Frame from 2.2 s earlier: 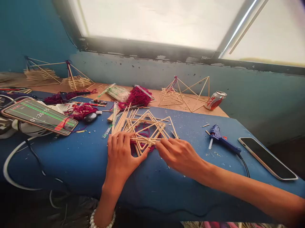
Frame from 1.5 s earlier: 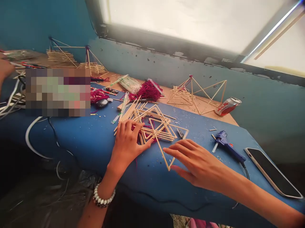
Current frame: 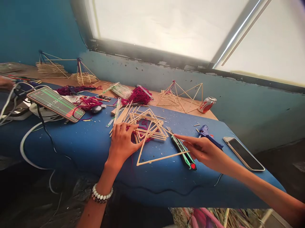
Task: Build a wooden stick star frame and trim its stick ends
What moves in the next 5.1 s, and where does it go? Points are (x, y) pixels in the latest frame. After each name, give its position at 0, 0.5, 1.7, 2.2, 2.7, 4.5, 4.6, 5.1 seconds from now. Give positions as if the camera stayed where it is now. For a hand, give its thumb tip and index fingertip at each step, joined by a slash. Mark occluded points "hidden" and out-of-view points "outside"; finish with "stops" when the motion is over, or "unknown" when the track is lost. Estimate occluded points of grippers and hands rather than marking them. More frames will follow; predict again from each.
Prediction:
triangular wooden stick frame: (159, 146) (165, 149) (172, 164) (170, 155) (188, 139) (157, 177) (158, 176) (152, 173)
left hand: (143, 137)/(138, 125) (145, 139)/(140, 126) (162, 135)/(161, 128) (162, 130)/(163, 122) (149, 154)/(154, 154) outside outside unknown
right hand: (183, 144)/(173, 138) (189, 146)/(177, 139) (203, 159)/(188, 151) (196, 151)/(185, 147) (213, 176)/(203, 172) outside outside unknown

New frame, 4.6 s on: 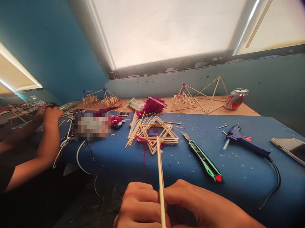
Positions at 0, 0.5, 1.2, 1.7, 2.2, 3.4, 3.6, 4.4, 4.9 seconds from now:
triangular wooden stick frame: (161, 184) (152, 180) (136, 173) (125, 188) (136, 171) (173, 158) (162, 154) (177, 155) (174, 155)

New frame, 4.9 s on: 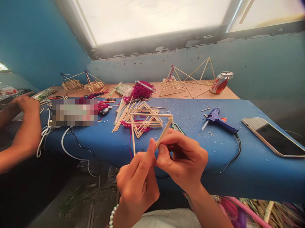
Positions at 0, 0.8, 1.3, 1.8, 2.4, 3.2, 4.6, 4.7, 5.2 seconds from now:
triangular wooden stick frame: (147, 136) (147, 138) (145, 139) (140, 139) (152, 142) outside outside outside outside
left hand: (147, 158)/(154, 142) (131, 162)/(131, 146) (129, 137)/(130, 129) (123, 137)/(125, 130) (133, 150)/(135, 139) (175, 217)/(180, 214) outside outside (140, 211)/(144, 227)
right hand: (158, 145)/(159, 153) (206, 125)/(203, 130) (149, 154)/(165, 167) (136, 136)/(127, 121) (161, 157)/(155, 155) (171, 227)/(166, 225) outside outside (217, 209)/(208, 201)

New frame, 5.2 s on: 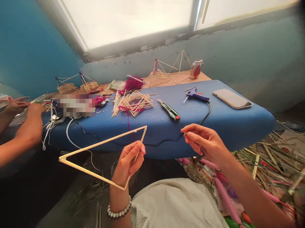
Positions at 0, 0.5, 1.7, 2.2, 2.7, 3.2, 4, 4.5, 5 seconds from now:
triangular wooden stick frame: (111, 158) (115, 163) (132, 181) (141, 183) (142, 188) (152, 182) (141, 172) (141, 173) (142, 174)
left hand: (139, 145)/(143, 156) (142, 149)/(147, 162) (148, 163)/(154, 177) (148, 165)/(150, 179) (145, 158)/(150, 151) (141, 174)/(143, 170) (148, 185)/(141, 183) (147, 185)/(145, 185) (150, 183)/(147, 183)
right hand: (188, 133)/(184, 134) (173, 134)/(177, 137) (150, 158)/(147, 152) (151, 156)/(149, 156) (152, 165)/(149, 167) (145, 191)/(149, 177) (141, 197)/(150, 189) (144, 188)/(154, 189) (147, 185)/(147, 189)

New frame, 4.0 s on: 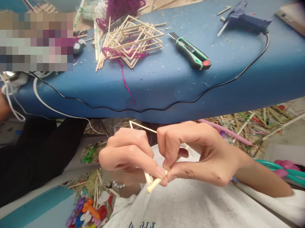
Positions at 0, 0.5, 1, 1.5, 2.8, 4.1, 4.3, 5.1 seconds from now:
triangular wooden stick frame: (156, 154) (158, 155) (160, 157) (164, 150) (180, 157) (233, 191) (236, 194) (189, 122)
left hand: (181, 182)/(159, 168) (182, 188)/(169, 175) (188, 185)/(171, 171) (188, 166)/(174, 161) (223, 195)/(187, 161) (243, 189)/(214, 170) (250, 191)/(206, 164) (180, 128)/(174, 121)
right hand: (169, 207)/(177, 180) (164, 177)/(185, 179) (170, 172)/(170, 176) (182, 156)/(176, 170) (197, 156)/(209, 171) (216, 179)/(270, 190) (215, 179)/(268, 193) (206, 111)/(198, 118)

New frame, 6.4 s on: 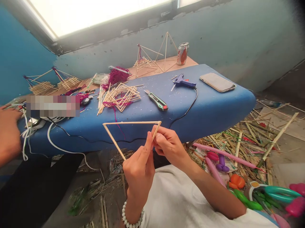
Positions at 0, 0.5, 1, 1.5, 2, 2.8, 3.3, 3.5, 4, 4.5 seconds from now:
triangular wooden stick frame: (134, 139) (146, 134) (140, 143) (131, 137) (135, 135) (121, 139) (119, 130) (123, 128) (135, 126) (138, 122)
left hand: (149, 149)/(151, 133) (141, 142)/(141, 132) (118, 137)/(128, 132) (112, 139)/(118, 128) (116, 140)/(103, 133) (130, 144)/(137, 144) (133, 145)/(137, 140) (139, 146)/(145, 142) (138, 147)/(143, 144) (137, 146)/(143, 145)
right hand: (151, 135)/(155, 143) (161, 136)/(170, 148) (93, 167)/(75, 123) (176, 118)/(172, 118) (154, 136)/(149, 135) (150, 150)/(146, 148) (148, 156)/(144, 157) (144, 151)/(141, 149) (144, 153)/(139, 151) (143, 152)/(139, 152)

